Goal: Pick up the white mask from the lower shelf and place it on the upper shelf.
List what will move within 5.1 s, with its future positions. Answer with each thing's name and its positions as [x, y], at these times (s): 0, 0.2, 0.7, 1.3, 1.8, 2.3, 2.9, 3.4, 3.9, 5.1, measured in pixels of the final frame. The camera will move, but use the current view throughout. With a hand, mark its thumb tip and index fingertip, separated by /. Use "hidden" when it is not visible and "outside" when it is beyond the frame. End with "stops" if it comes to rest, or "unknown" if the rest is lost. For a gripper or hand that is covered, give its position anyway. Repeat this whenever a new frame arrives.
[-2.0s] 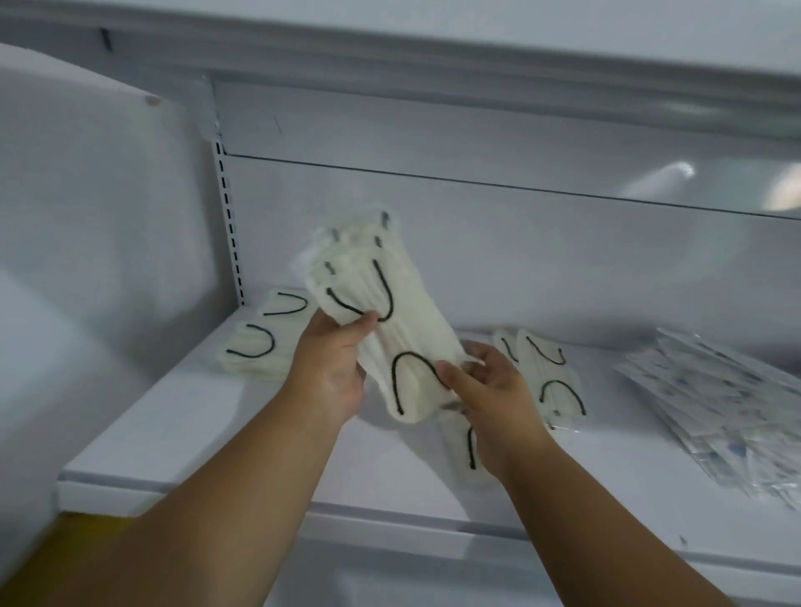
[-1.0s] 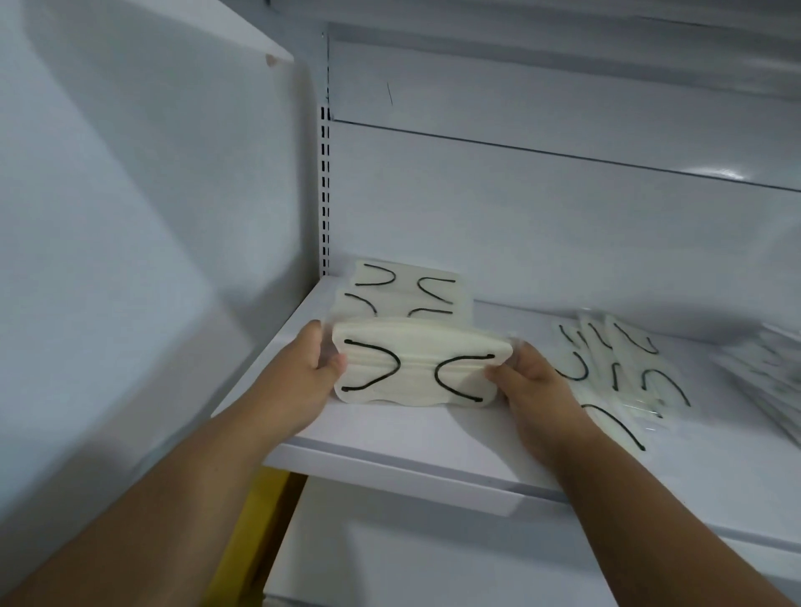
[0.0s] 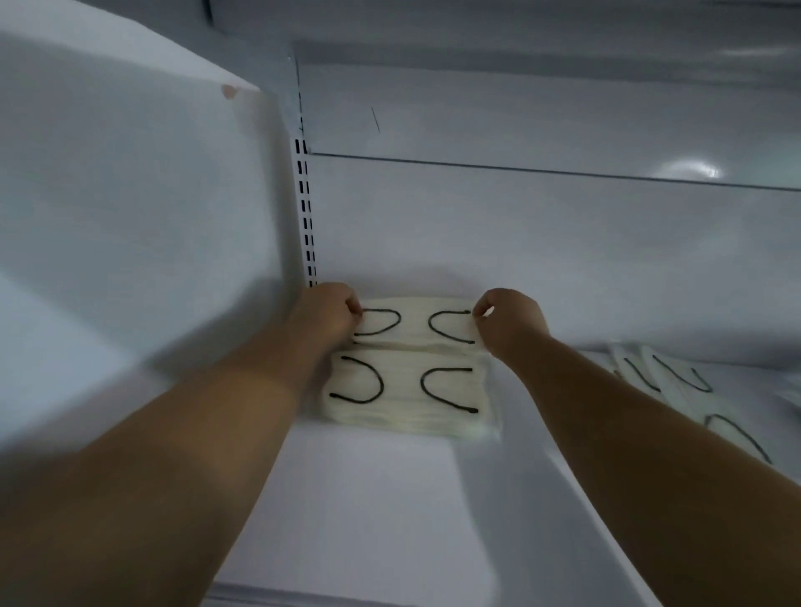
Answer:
bunch of white masks with black ear loops: [682, 398] [682, 398] [682, 398] [682, 398] [619, 423] [610, 424] [635, 386] [638, 372] [559, 380] [571, 410]
left hand: [353, 313]/[359, 314] [354, 312]/[364, 309] [388, 316]/[397, 313] [588, 410]/[573, 416] [645, 436]/[592, 410] [631, 413]/[610, 423] [676, 423]/[662, 351] [626, 436]/[607, 407] [558, 404]/[556, 374] [517, 372]/[541, 359]
right hand: [490, 313]/[474, 315] [489, 319]/[481, 319] [456, 321]/[449, 327] [632, 394]/[632, 376] [696, 432]/[668, 427] [697, 433]/[685, 427] [716, 393]/[688, 377] [722, 389]/[677, 351] [687, 378]/[673, 358] [693, 318]/[706, 310]

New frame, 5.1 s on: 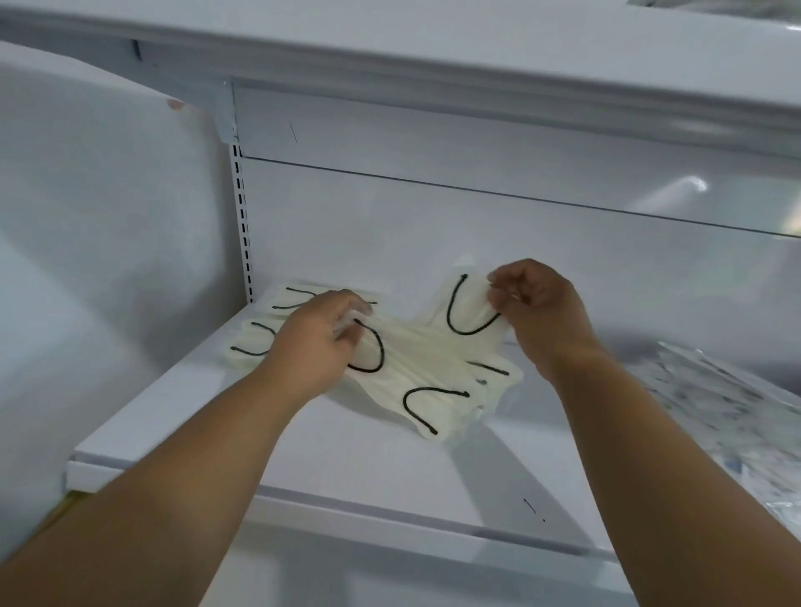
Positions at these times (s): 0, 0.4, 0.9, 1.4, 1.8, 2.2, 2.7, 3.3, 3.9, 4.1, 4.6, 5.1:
bunch of white masks with black ear loops: [423, 369] [435, 357] [430, 360] [436, 371] [410, 363] [408, 362] [414, 314] [430, 376] [436, 389] [440, 394] [347, 352] [302, 331]
left hand: [359, 324]/[373, 313] [381, 309]/[391, 302] [375, 346]/[349, 288] [388, 372]/[374, 333] [354, 353]/[353, 319] [372, 309]/[385, 269] [365, 287]/[352, 253] [379, 376]/[363, 335] [384, 398]/[373, 370] [385, 392]/[371, 361] [278, 342]/[264, 319] [282, 308]/[291, 302]
right hand: [491, 292]/[489, 284] [458, 279]/[460, 263] [484, 367]/[486, 355] [514, 342]/[519, 344] [565, 303]/[561, 307] [479, 284]/[461, 278] [492, 288]/[489, 296] [484, 395]/[484, 367] [490, 399]/[487, 375] [495, 399]/[494, 379] [414, 352]/[422, 344] [350, 330]/[360, 322]

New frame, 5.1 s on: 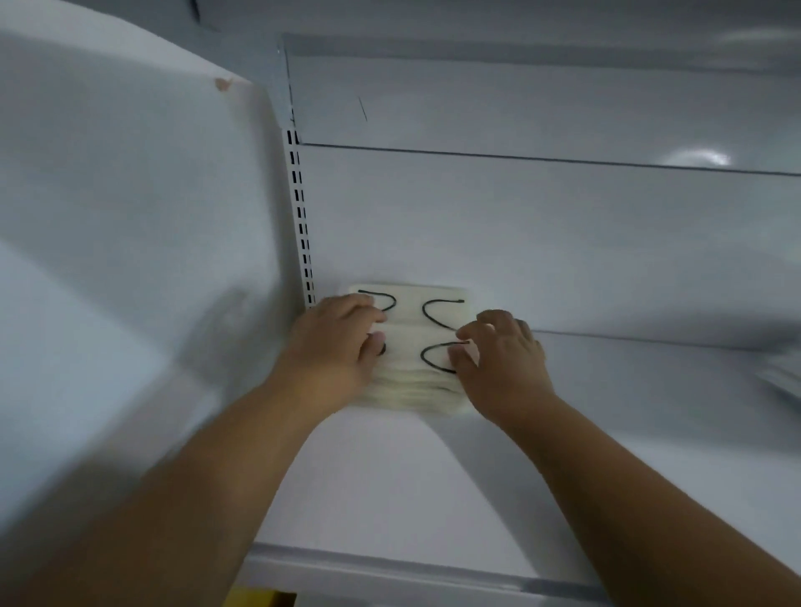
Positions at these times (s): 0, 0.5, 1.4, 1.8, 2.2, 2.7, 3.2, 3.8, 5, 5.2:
left hand: [381, 329]/[379, 317] [403, 380]/[394, 328] [393, 320]/[393, 300] [350, 408]/[353, 316] [350, 377]/[354, 334] [354, 382]/[358, 332] [353, 383]/[363, 358] [388, 339]/[390, 301] [398, 329]/[397, 303] [371, 284]/[371, 264]
right hand: [454, 345]/[458, 333] [414, 382]/[427, 337] [412, 322]/[425, 314] [400, 398]/[415, 316] [404, 389]/[413, 333] [417, 385]/[418, 335] [428, 386]/[415, 346] [412, 350]/[418, 314] [413, 326]/[422, 309] [427, 298]/[434, 280]

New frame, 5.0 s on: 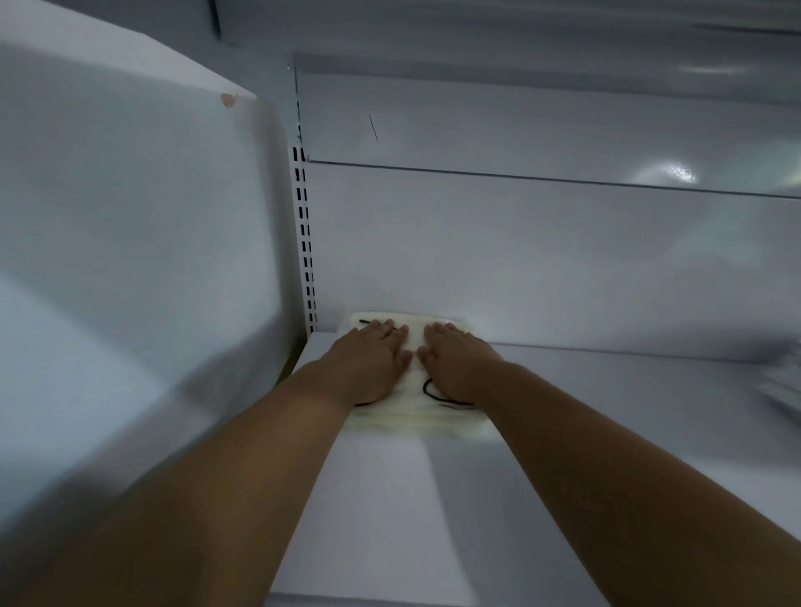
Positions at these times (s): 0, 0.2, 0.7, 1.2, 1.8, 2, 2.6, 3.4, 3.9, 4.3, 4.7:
bunch of white masks with black ear loops: [409, 388] [409, 388] [409, 388] [404, 380] [401, 372] stops
left hand: [407, 348]/[403, 321] [382, 303]/[379, 282] [353, 392]/[325, 355] [352, 416]/[320, 366] [350, 399]/[323, 357] [344, 387]/[332, 358] [350, 368]/[313, 336] [356, 406]/[344, 357] [365, 405]/[364, 371] [371, 362]/[377, 355] [362, 336]/[380, 326]
right hand: [422, 345]/[429, 327] [440, 318]/[443, 298] [455, 388]/[497, 354] [446, 418]/[486, 365] [454, 397]/[485, 369] [460, 389]/[474, 389] [468, 388]/[474, 380] [449, 416]/[484, 375] [443, 418]/[465, 373] [434, 380]/[437, 362] [439, 357]/[436, 347]

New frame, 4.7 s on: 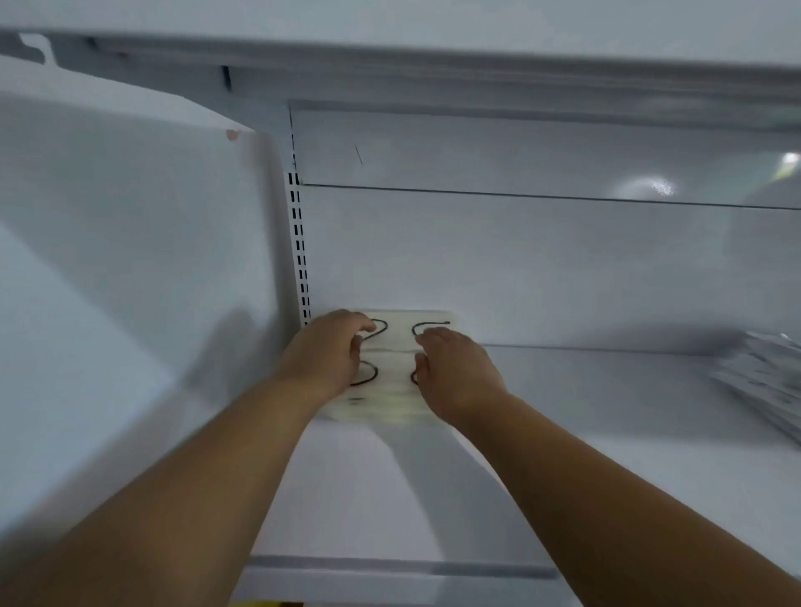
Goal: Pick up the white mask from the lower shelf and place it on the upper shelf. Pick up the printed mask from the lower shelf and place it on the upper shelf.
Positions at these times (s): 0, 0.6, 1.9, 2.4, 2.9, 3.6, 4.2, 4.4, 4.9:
bunch of blue-patterned printed masks: [766, 373] [766, 373] [766, 373] [780, 370] [748, 386] [746, 395] [760, 394] [750, 380] [673, 396]
left hand: [353, 337]/[369, 328] [379, 340]/[386, 328] outside/[793, 397] outside outside/[794, 395] outside/[783, 389] outside outside [731, 419]/[721, 377]
right hand: [422, 353]/[420, 345] [407, 344]/[416, 338] outside outside outside outside outside outside [749, 387]/[737, 377]

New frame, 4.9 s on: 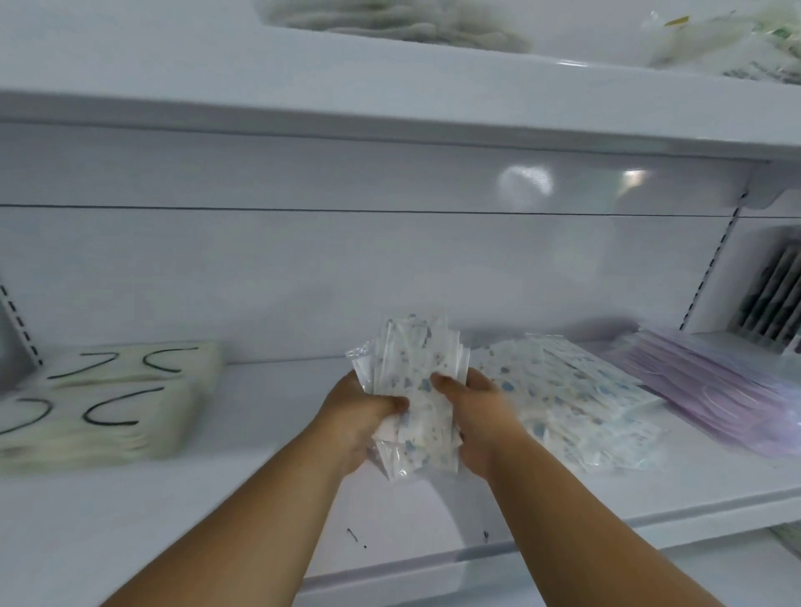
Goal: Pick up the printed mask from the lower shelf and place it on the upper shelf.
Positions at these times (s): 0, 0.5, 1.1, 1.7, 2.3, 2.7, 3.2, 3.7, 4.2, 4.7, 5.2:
bunch of blue-patterned printed masks: [413, 393] [425, 399] [386, 386] [338, 374] [350, 406] [343, 402] [339, 392] [325, 376] [325, 376] [299, 371] [299, 371]
left hand: [409, 412]/[411, 373] [422, 396]/[408, 382] [409, 393]/[376, 351] [330, 380]/[319, 352] [298, 411]/[293, 393] [270, 407]/[272, 403] [262, 392]/[260, 381] [257, 368]/[263, 362] [256, 362]/[262, 355] [332, 383]/[353, 375] [500, 391]/[509, 377]
right hand: [431, 379]/[430, 371] [435, 399]/[435, 392] [403, 385]/[406, 357] [385, 389]/[384, 377] [382, 402]/[384, 397] [396, 406]/[402, 413] [390, 387]/[392, 407] [364, 364]/[368, 364] [367, 361]/[366, 362] [383, 353]/[387, 357] [519, 384]/[550, 333]

